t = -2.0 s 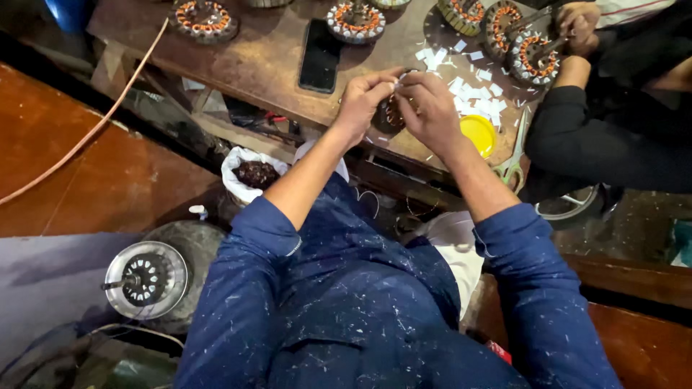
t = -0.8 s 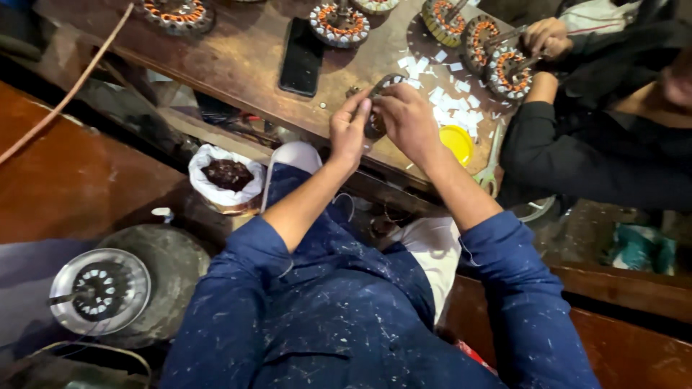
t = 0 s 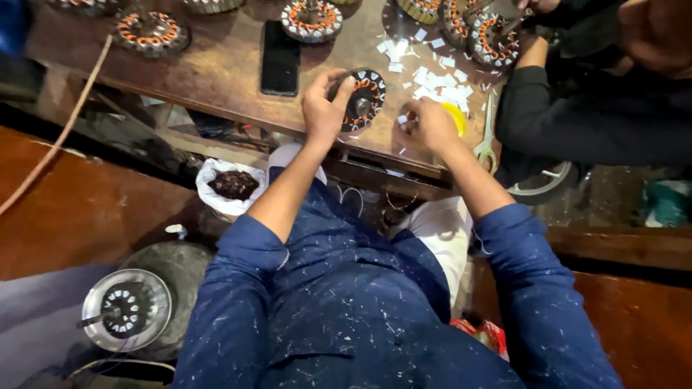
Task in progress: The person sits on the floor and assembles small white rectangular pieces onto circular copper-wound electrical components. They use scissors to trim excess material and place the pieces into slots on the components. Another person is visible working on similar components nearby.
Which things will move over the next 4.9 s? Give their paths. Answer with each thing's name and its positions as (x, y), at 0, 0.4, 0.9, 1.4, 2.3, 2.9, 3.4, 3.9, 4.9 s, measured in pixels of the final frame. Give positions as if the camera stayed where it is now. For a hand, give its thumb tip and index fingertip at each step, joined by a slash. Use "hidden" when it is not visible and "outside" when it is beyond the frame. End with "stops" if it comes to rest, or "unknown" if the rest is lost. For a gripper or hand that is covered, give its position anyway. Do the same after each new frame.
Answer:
copper-wound stator with white inserts: (360, 99) (360, 97) (362, 95) (352, 91) (342, 77) (324, 67) stops
green-handled scissors: (486, 144) (486, 144) (486, 144) (486, 144) (486, 144) (486, 144) (492, 134) (460, 190) (432, 199)
small white paper insert: (402, 119) (377, 87) (363, 75) hidden hidden hidden hidden hidden hidden
white rectangular paper piece: hidden hidden hidden hidden hidden hidden (373, 122) (381, 129) (397, 158)
left hand: (349, 81)/(344, 73) (338, 86)/(343, 71) (348, 81)/(357, 72) (345, 76)/(353, 65) (322, 60)/(321, 50) (335, 95)/(319, 72) (378, 122)/(378, 121) (385, 137)/(385, 121) (397, 160)/(400, 150)
right hand: (409, 128)/(406, 114) (386, 92)/(384, 82) (365, 82)/(368, 76) (355, 77)/(358, 73) (424, 79)/(422, 65) (413, 65)/(411, 59) (467, 154)/(488, 137) (433, 202)/(452, 167) (388, 222)/(416, 172)

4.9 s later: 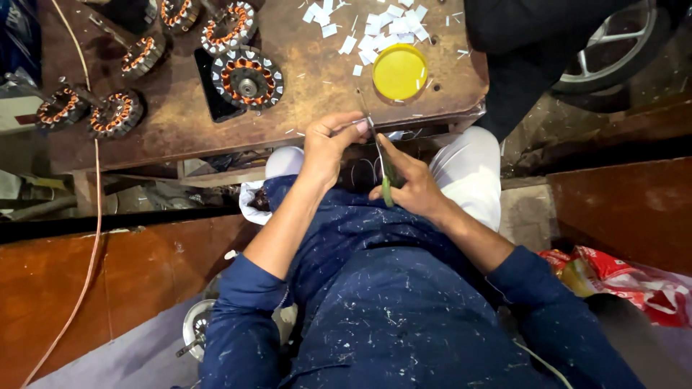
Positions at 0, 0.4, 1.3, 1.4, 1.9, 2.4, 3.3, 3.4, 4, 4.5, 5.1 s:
green-handled scissors: (382, 168) (413, 153) (442, 157) (440, 155) (431, 149) (397, 156) (382, 150) (390, 148) (400, 163) (394, 156) (407, 140)
white rectangular paper piece: hidden hidden hidden hidden (352, 2) (357, 73) (366, 104) (363, 96) (364, 97) (375, 107) (375, 77)
left hand: (362, 128)/(362, 116) (353, 100)/(351, 83) (379, 40)/(378, 43) (385, 42)/(384, 43) (351, 6)/outside (355, 75)/(356, 62) (363, 105)/(363, 94) (358, 102)/(361, 89) (360, 102)/(354, 79) (370, 110)/(369, 87) (369, 89)/(370, 68)
right hand: (374, 195)/(381, 135) (397, 176)/(417, 126) (424, 181)/(451, 139) (425, 180)/(452, 139) (415, 179)/(438, 140) (386, 180)/(404, 134) (371, 176)/(385, 124) (378, 172)/(395, 123) (386, 188)/(405, 142) (388, 185)/(392, 128) (400, 163)/(409, 113)

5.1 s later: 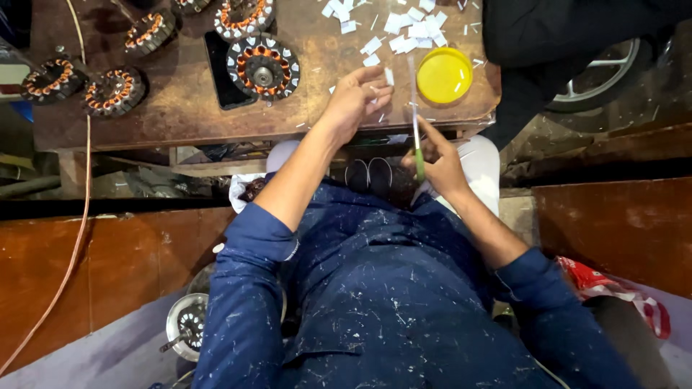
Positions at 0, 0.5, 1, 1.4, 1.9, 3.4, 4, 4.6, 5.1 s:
copper-wound stator with white inserts: (263, 69) (263, 69) (263, 69) (263, 69) (263, 69) (281, 72) (286, 72) (291, 79) (280, 78)
green-handled scissors: (416, 140) (418, 146) (406, 141) (445, 64) (418, 67) stops
small white paper insert: hidden (387, 78) (398, 98) (389, 107) (375, 127) hidden hidden hidden hidden
small white paper insert: hidden hidden hidden hidden hidden hidden hidden (330, 60) (272, 56)
left hand: (381, 87)/(383, 67) (382, 79)/(385, 67) (392, 100)/(396, 90) (384, 112)/(386, 102) (370, 129)/(371, 121) (262, 55)/(270, 40) (268, 54)/(270, 44) (280, 55)/(269, 44) (272, 53)/(282, 54)
right hand: (405, 164)/(418, 116) (400, 174)/(421, 121) (390, 174)/(412, 112) (454, 101)/(457, 65) (384, 133)/(375, 128) (268, 60)/(269, 54) (283, 53)/(279, 46) (328, 59)/(331, 52) (274, 71)/(270, 59)

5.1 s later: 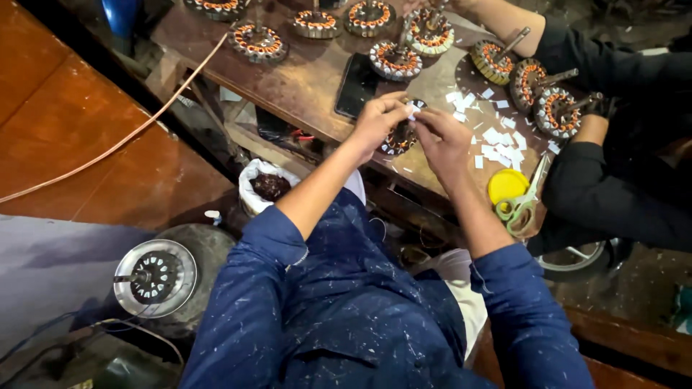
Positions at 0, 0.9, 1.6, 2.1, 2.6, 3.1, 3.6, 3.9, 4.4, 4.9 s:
copper-wound stator with white inserts: (400, 128) (406, 128) (404, 125) (403, 125) (404, 126) (400, 128) (406, 126) (409, 126) (430, 148) (439, 152)
left hand: (408, 108)/(410, 113) (397, 111)/(405, 101) (399, 107)/(402, 95) (401, 108)/(408, 98) (398, 111)/(405, 103) (396, 110)/(399, 100) (396, 108)/(400, 98) (396, 109)/(400, 99) (419, 123)/(422, 118) (438, 137)/(439, 142)
right hand: (413, 123)/(418, 114) (408, 119)/(412, 112) (411, 114)/(415, 113) (407, 112)/(410, 108) (409, 108)/(411, 94) (409, 108)/(406, 102) (406, 107)/(413, 92) (425, 110)/(434, 98) (454, 180)/(452, 169) (445, 156)/(454, 142)

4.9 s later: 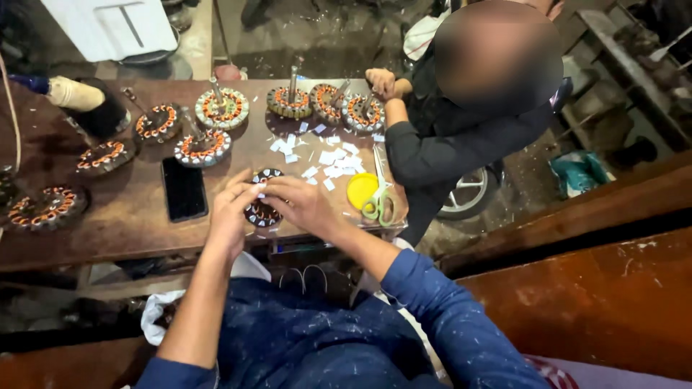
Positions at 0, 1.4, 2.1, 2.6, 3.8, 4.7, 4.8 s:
copper-wound stator with white inserts: (265, 199) (243, 191) (276, 212) (249, 177) (200, 168) stops
dark copper-wound stator without inserts: (158, 123) (158, 123) (158, 123) (158, 123) (146, 110) (266, 206) (264, 203)
left hand: (255, 187)/(262, 189) (234, 181)/(238, 169) (275, 185)/(275, 187) (248, 156)/(238, 152) (122, 78)/(100, 81) (235, 179)/(244, 185) (229, 184)/(240, 189)
right hand: (268, 203)/(265, 187) (243, 183)/(240, 178) (290, 227)/(284, 204) (300, 210)/(306, 190) (296, 203)/(300, 196) (292, 168)/(296, 162) (291, 171)/(295, 164)

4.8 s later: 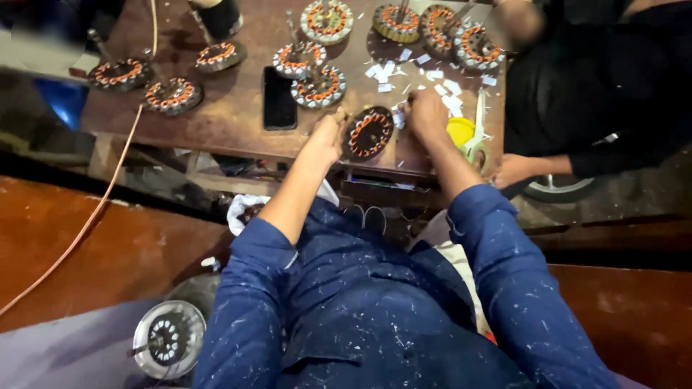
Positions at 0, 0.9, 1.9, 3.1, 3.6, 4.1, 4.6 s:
dark copper-wound stator without inserts: (369, 133) (372, 127) (338, 112) stops
green-handled scissors: (477, 138) (477, 138) (481, 142) (418, 207) (415, 150) (407, 153) (407, 153)
white rectangular paper piece: hidden hidden (401, 155) (413, 170) (382, 179) (379, 173) (379, 164)
left hand: (342, 108)/(350, 115) (368, 123)/(356, 104) (398, 155)/(398, 144) (406, 171)/(409, 164) (379, 174)/(382, 166) (376, 172)/(380, 166) (377, 168)/(378, 166)
right hand: (403, 107)/(409, 101) (435, 101)/(435, 86) (466, 163)/(491, 151) (395, 228)/(416, 182) (404, 179)/(404, 156) (384, 182)/(382, 173) (385, 172)/(384, 166)

